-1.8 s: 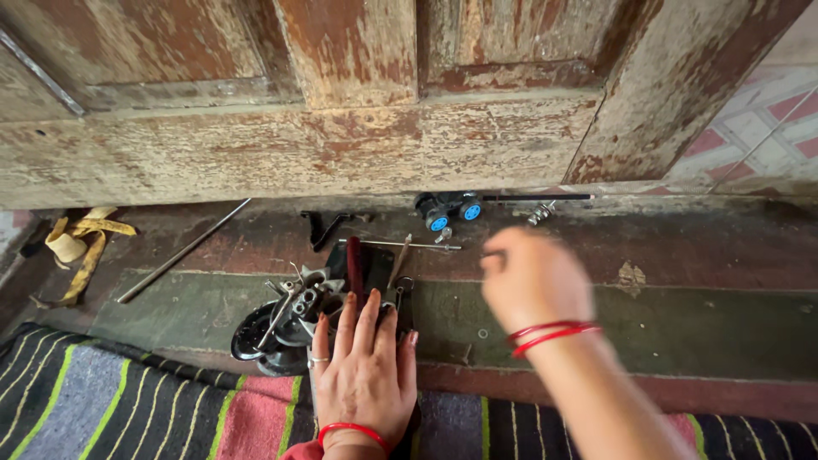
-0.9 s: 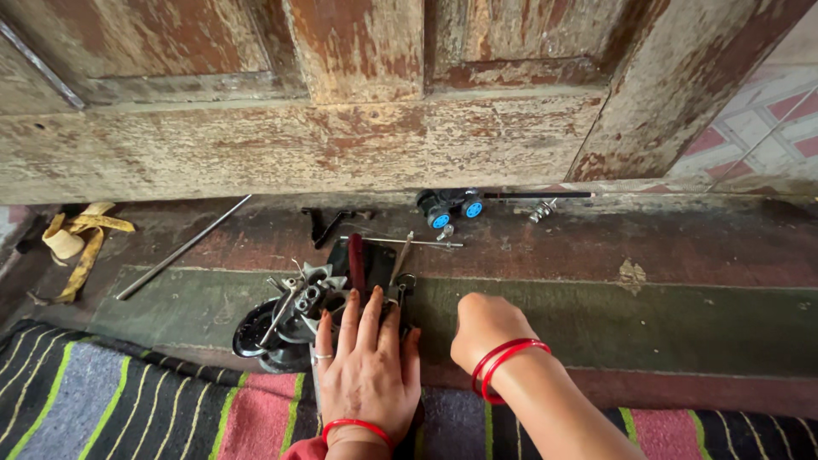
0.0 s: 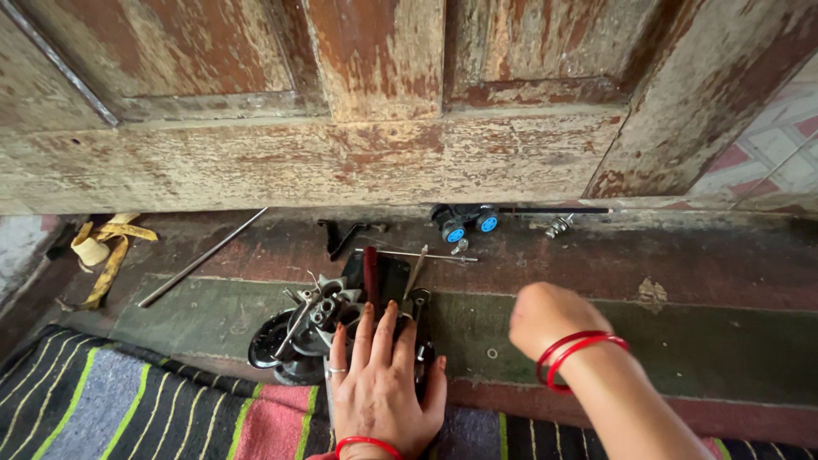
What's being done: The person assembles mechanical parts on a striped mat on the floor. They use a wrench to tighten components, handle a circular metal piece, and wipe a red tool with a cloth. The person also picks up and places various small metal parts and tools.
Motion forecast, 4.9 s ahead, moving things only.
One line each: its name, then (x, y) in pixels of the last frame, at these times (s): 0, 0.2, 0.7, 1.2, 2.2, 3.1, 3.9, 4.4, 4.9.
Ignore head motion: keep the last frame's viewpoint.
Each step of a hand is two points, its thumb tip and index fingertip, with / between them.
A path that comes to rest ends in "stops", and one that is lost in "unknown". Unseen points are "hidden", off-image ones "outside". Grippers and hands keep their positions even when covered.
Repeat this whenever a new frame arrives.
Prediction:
long black flat link bar: hidden hidden hidden (424, 342) (451, 366) stops
black angled bracket: hidden hidden hidden hidden hidden (531, 334) hidden hidden (579, 342)
looped wire clip: hidden hidden hidden hidden (473, 333) (479, 337) (534, 338) (533, 346) (533, 354)
right hand: (526, 327)/(528, 325) (534, 342)/(543, 331) (438, 345)/(436, 335) (427, 351)/(422, 333) (477, 329)/(471, 337) (497, 333)/(507, 331) (548, 358)/(568, 359) (511, 342)/(515, 337) (451, 377)/(473, 388)

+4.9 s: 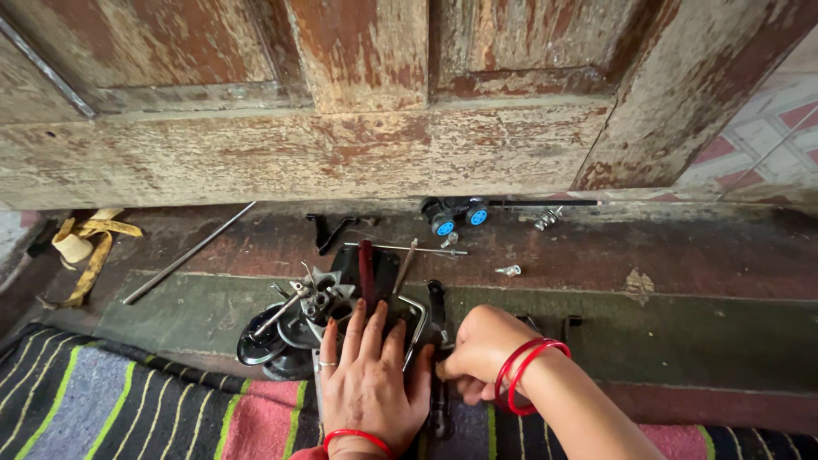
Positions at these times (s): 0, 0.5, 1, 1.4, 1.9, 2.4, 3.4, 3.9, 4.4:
small silver pin: hidden (450, 350) (450, 350) (450, 350) (458, 334) hidden hidden hidden hidden
left hand: (424, 349)/(398, 319) (429, 348)/(397, 321) (429, 348)/(398, 320) (429, 349)/(398, 321) (422, 344)/(397, 320) (408, 353)/(396, 319) (392, 355)/(387, 298) (394, 357)/(390, 294) (401, 362)/(384, 297)
right hand: (441, 370)/(463, 381) (511, 327)/(549, 320) (454, 335)/(456, 332) (514, 325)/(530, 317) (473, 323)/(475, 331) (501, 318)/(500, 323) (423, 344)/(431, 341) (503, 321)/(499, 318) (424, 351)/(415, 340)

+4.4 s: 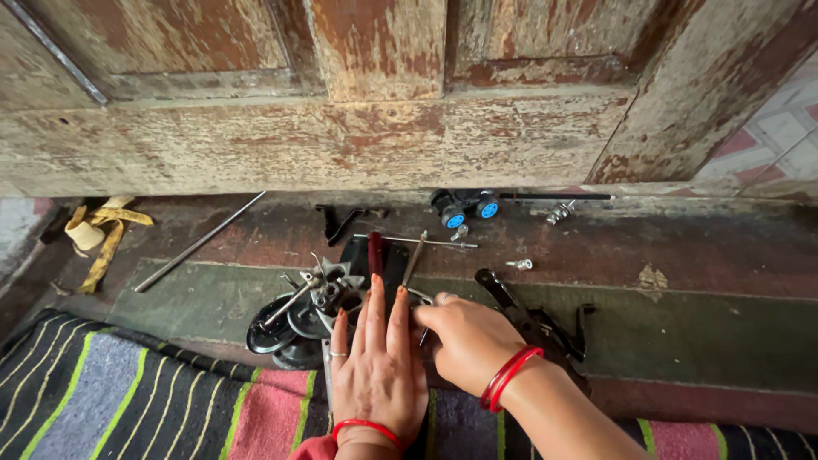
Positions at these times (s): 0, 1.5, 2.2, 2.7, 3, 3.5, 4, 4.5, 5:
bent silver rod: (426, 308) (515, 325) (517, 316) (519, 308) stops
metal drill bit: (414, 258) (414, 258) (414, 258) (414, 258) (414, 258) (414, 258) (422, 255) (420, 276) (417, 304)
short black metal socket: hidden hidden hidden hidden hidden (339, 267) (336, 267) (329, 261) (326, 255)
left hand: (412, 351)/(395, 286) (414, 336)/(400, 298) (380, 319)/(365, 254) (353, 320)/(346, 259) (339, 317)/(344, 267) (334, 291)/(326, 256) (349, 280)/(329, 253) (342, 270)/(320, 249) (335, 263)/(312, 241)
right hand: (434, 340)/(425, 329) (520, 337)/(525, 356) (449, 305)/(455, 301) (420, 337)/(421, 303) (485, 332)/(500, 314) (413, 325)/(402, 274) (419, 339)/(427, 325) (401, 336)/(418, 321) (424, 308)/(426, 302)

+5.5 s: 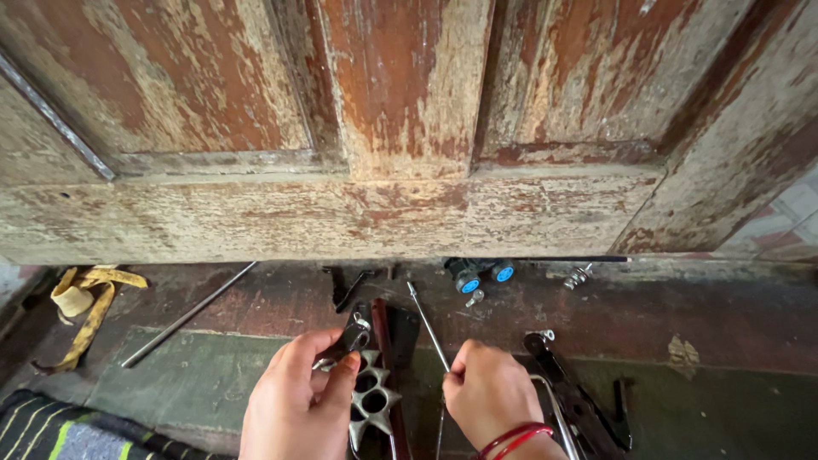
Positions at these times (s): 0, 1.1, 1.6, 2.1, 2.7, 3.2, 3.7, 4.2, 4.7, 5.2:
black metal mounting plate: (399, 333) (399, 333) (399, 333) (399, 333) (399, 333) (419, 361) (451, 363) (554, 417) outside outside
spiked metal piece with finger holes: (369, 391) (369, 391) (369, 391) (369, 391) (369, 391) hidden hidden hidden hidden (294, 354)
thin steel rod with collar: (429, 330) hidden outside stops
short black metal socket: (348, 342) (395, 366) (502, 449) (523, 451) stops
left hand: (358, 354)/(337, 332) (408, 383)/(378, 363) outside/(487, 428) (417, 370)/(404, 316) (431, 399)/(412, 376) (421, 372)/(383, 325) (446, 330)/(434, 321) (399, 350)/(379, 326) (345, 384)/(339, 359) (297, 343)/(287, 327)
right hand: (450, 378)/(464, 375) (445, 431)/(468, 449) (517, 425)/(552, 427) (486, 405)/(501, 412) (471, 399)/(479, 398) (432, 408)/(425, 361) (449, 352)/(475, 304) (534, 357)/(527, 341) (562, 363)/(561, 350) (499, 323)/(504, 318)

